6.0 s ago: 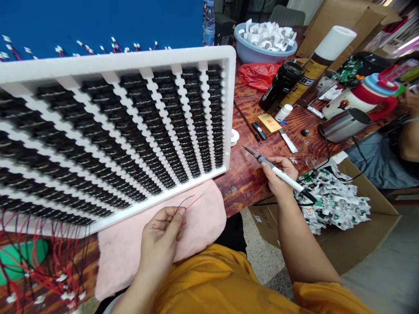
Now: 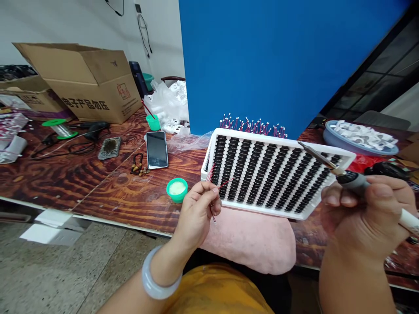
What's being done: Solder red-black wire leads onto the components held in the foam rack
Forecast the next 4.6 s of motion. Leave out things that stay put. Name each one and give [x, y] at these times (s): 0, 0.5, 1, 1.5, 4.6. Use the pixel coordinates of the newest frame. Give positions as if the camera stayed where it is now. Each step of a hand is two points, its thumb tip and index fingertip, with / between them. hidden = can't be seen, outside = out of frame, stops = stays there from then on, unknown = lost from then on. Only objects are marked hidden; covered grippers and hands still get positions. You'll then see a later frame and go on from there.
white and grey soldering iron: [359, 184] [352, 183] [305, 161] [266, 143] hidden
red-black wire lead: [219, 188] [221, 189] [210, 181] [212, 173] [213, 171]
left hand: [220, 189]/[214, 192] [223, 190]/[217, 194] [213, 179]/[208, 185] [212, 175]/[212, 179] [212, 172]/[212, 176]
right hand: [367, 187]/[368, 189] [357, 185]/[360, 185] unknown

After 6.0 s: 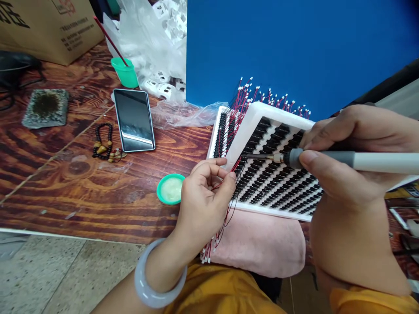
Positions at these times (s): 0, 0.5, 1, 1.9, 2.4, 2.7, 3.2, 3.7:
white and grey soldering iron: [331, 160] [326, 160] [331, 160] [335, 161] [337, 161] [342, 161] [398, 164] outside
left hand: [234, 173]/[231, 181] [234, 173]/[231, 180] [233, 172]/[231, 180] [234, 171]/[230, 180] [234, 172]/[230, 181] [235, 172]/[228, 175] [235, 180]/[234, 181] [233, 184]/[236, 178]
right hand: [303, 157]/[320, 162] [300, 155]/[318, 163] [305, 157]/[325, 164] [312, 156]/[331, 164] [309, 155]/[329, 166] [315, 155]/[335, 165] [368, 156]/[391, 158] [411, 164]/outside

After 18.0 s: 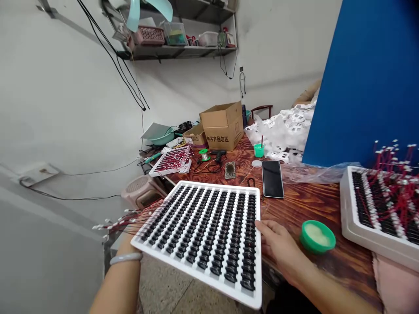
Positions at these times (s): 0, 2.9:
white foam rack of black components: [206, 229] [206, 181]
left hand: [160, 201]/[164, 195] [196, 196]/[186, 194]
right hand: [250, 220]/[254, 226] outside/[326, 292]

